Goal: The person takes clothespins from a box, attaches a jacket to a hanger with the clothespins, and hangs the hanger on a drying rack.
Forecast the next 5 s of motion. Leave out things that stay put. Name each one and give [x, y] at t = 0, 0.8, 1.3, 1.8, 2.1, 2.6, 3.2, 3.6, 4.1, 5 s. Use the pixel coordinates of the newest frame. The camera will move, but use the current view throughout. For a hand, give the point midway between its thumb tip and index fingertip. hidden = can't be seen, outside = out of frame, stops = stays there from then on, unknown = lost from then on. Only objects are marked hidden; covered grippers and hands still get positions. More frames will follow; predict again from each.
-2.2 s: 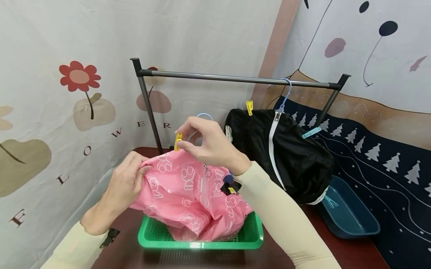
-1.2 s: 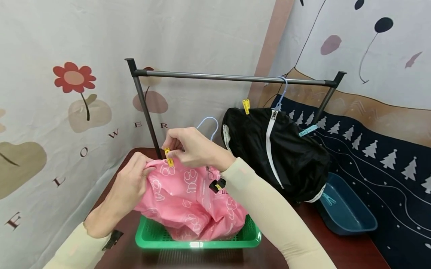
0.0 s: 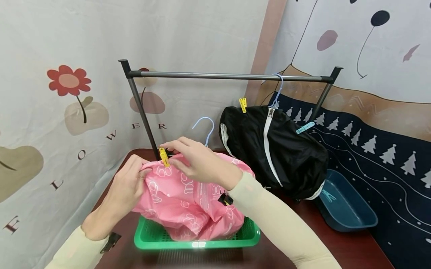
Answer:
yellow clothespin: [164, 157] [162, 159] [161, 160] [159, 161] [159, 162] [158, 163] stops
left hand: [145, 169] [144, 172] [143, 175] [142, 176] [142, 178] [141, 179] [140, 182] stops
right hand: [159, 156] [190, 172] [208, 179] [221, 183] [233, 182] [253, 178] [278, 172] [306, 160] [332, 155] [332, 179]

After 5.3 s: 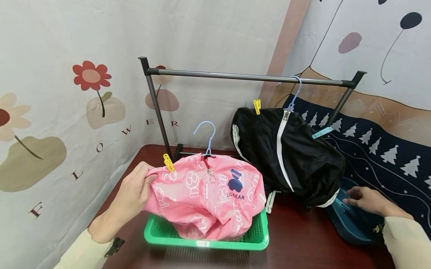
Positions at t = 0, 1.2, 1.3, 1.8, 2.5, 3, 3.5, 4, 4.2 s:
light blue clothespin: [342, 205] hidden hidden hidden [343, 195] [346, 190] [347, 185] [352, 182] [354, 181]

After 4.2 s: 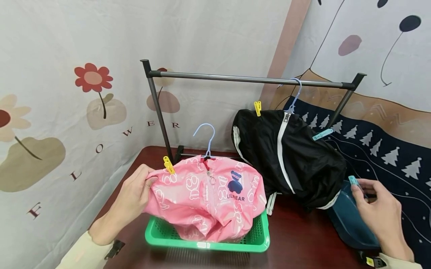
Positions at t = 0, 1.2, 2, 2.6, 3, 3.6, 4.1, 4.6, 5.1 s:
light blue clothespin: [354, 182] [325, 175] [290, 174] [278, 171] [271, 170] [264, 164] [256, 160] [249, 157] [247, 156]
right hand: [351, 183] [322, 177] [288, 176] [275, 172] [268, 172] [260, 166] [252, 162] [245, 157] [243, 155]

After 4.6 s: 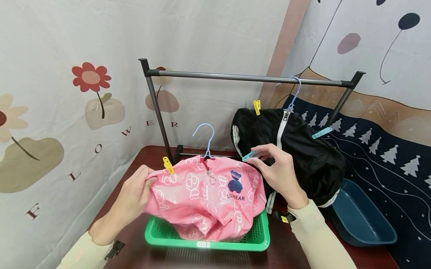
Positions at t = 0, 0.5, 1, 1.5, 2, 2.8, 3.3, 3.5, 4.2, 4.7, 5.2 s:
light blue clothespin: [249, 156] [247, 155] [242, 158] [238, 160] stops
right hand: [245, 156] [243, 155] [240, 156] [234, 158] [233, 159] [230, 160] [230, 160] [231, 160] [239, 165] [243, 169] [239, 174]

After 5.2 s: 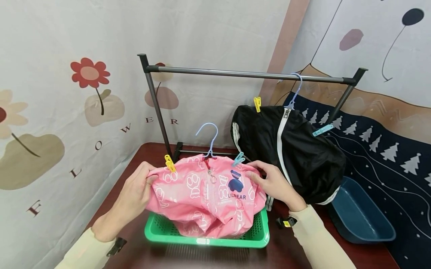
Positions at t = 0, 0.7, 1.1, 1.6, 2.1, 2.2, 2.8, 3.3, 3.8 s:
pink jacket on a light blue hanger: [206, 195] [207, 195] [208, 195] [209, 194] [208, 194] [208, 194] [209, 192] [213, 184] [218, 179]
yellow clothespin: [170, 164] [170, 162] [170, 162] [170, 161] [170, 160] [170, 160] [175, 154] [191, 134] [200, 125]
light blue clothespin: [238, 159] [241, 160] [242, 159] [243, 159] [245, 159] [245, 159] [250, 157] [262, 150] [269, 146]
left hand: [154, 177] [154, 176] [155, 175] [153, 175] [153, 174] [153, 173] [149, 167] [141, 166] [153, 191]
right hand: [240, 172] [241, 175] [244, 176] [245, 175] [246, 175] [247, 175] [251, 173] [261, 167] [268, 164]

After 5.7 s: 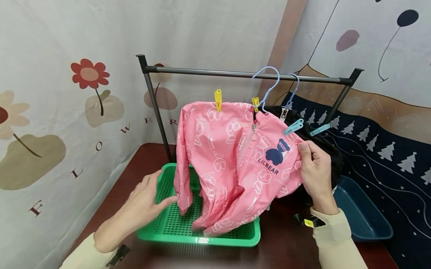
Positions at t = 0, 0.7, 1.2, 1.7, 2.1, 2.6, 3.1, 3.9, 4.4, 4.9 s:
pink jacket on a light blue hanger: [236, 162] [235, 165] [236, 167] [237, 168] [237, 168] [235, 171] [235, 173] [232, 174] [233, 170] [242, 159]
yellow clothespin: [218, 100] [217, 103] [220, 106] [222, 106] [221, 106] [222, 110] [219, 116] [213, 126] [215, 122] [228, 109]
light blue clothespin: [294, 127] [288, 130] [285, 133] [286, 135] [285, 135] [283, 136] [278, 141] [272, 146] [273, 146] [284, 137]
left hand: [164, 184] [203, 196] [217, 202] [212, 194] [219, 198] [223, 198] [222, 200] [215, 202] [213, 197] [219, 182]
right hand: [291, 145] [286, 147] [283, 151] [283, 153] [282, 152] [280, 154] [276, 158] [270, 165] [272, 165] [279, 158]

